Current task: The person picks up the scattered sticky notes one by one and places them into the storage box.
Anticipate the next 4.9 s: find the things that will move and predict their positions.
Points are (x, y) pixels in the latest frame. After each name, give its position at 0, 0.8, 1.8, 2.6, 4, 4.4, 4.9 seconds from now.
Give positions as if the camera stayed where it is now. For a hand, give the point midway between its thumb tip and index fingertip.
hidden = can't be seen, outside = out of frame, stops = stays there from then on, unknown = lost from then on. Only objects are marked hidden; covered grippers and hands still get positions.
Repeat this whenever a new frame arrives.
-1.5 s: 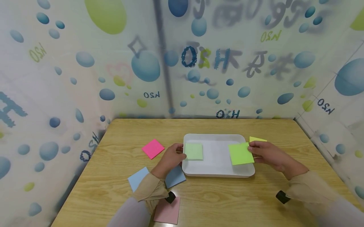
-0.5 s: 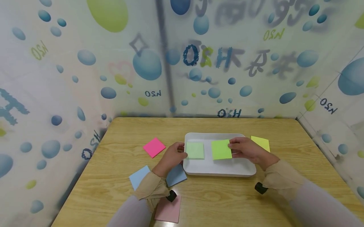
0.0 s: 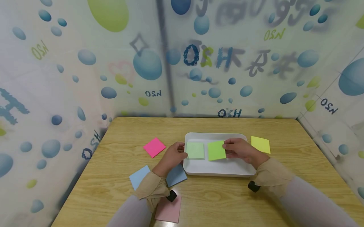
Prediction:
right hand: (219, 145) (217, 147) (220, 144) (244, 132) (256, 144) (258, 146) (261, 143)

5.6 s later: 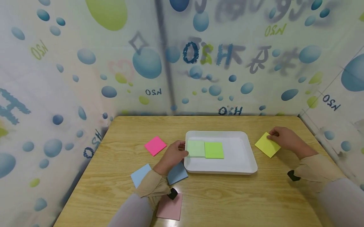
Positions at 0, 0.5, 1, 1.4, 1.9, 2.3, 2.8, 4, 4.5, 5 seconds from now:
yellow sticky note pad: (268, 145) (263, 135) (246, 134) (230, 138) (220, 143) (216, 146) (214, 149) stops
right hand: (267, 136) (264, 128) (248, 127) (233, 133) (223, 138) (219, 141) (218, 143) (241, 135) (245, 141) (246, 145)

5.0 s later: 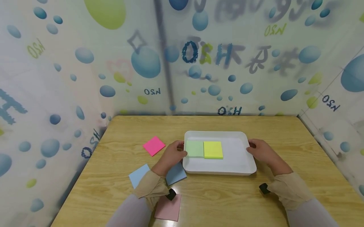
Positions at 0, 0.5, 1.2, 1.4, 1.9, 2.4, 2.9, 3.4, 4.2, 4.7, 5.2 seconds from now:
light blue sticky note pad: (176, 175) (176, 175) (176, 175) (176, 175) (177, 172) (177, 172) (177, 172) (176, 172) (174, 143) (193, 145) (196, 145)
left hand: (184, 148) (184, 147) (173, 142) (172, 150) (173, 170) (172, 171) (173, 170) (171, 165) (167, 140) (184, 142) (188, 143)

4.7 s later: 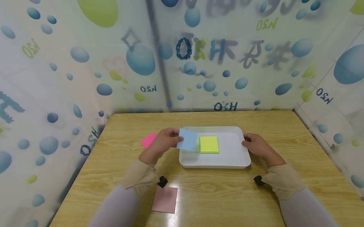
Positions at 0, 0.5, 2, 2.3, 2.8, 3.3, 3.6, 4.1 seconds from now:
left hand: (179, 138) (183, 139) (181, 140) (179, 141) (169, 149) (170, 173) (169, 188) (166, 199)

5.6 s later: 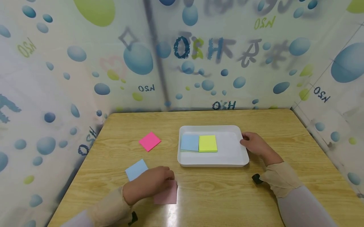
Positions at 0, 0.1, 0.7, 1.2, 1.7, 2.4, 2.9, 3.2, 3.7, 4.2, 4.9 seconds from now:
pale pink sticky note pad: (166, 192) (169, 190) (182, 175) (195, 155) (211, 143) (226, 143) (228, 143) stops
left hand: (169, 183) (170, 181) (180, 168) (190, 148) (201, 139) (216, 140) (218, 139) (218, 137) (217, 137) (217, 139) (205, 137)

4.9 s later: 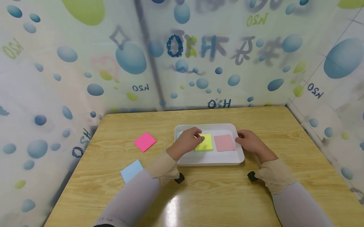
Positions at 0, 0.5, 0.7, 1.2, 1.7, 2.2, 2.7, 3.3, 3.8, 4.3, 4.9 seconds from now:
light blue sticky note pad: (132, 172) (132, 172) (132, 172) (132, 172) (132, 172) (132, 172) (133, 172) (135, 174) (138, 175) (144, 168) (167, 142)
left hand: (200, 136) (186, 139) (178, 139) (160, 141) (139, 145) (134, 167) (135, 170) (136, 171) (140, 169) (141, 160) (157, 137)

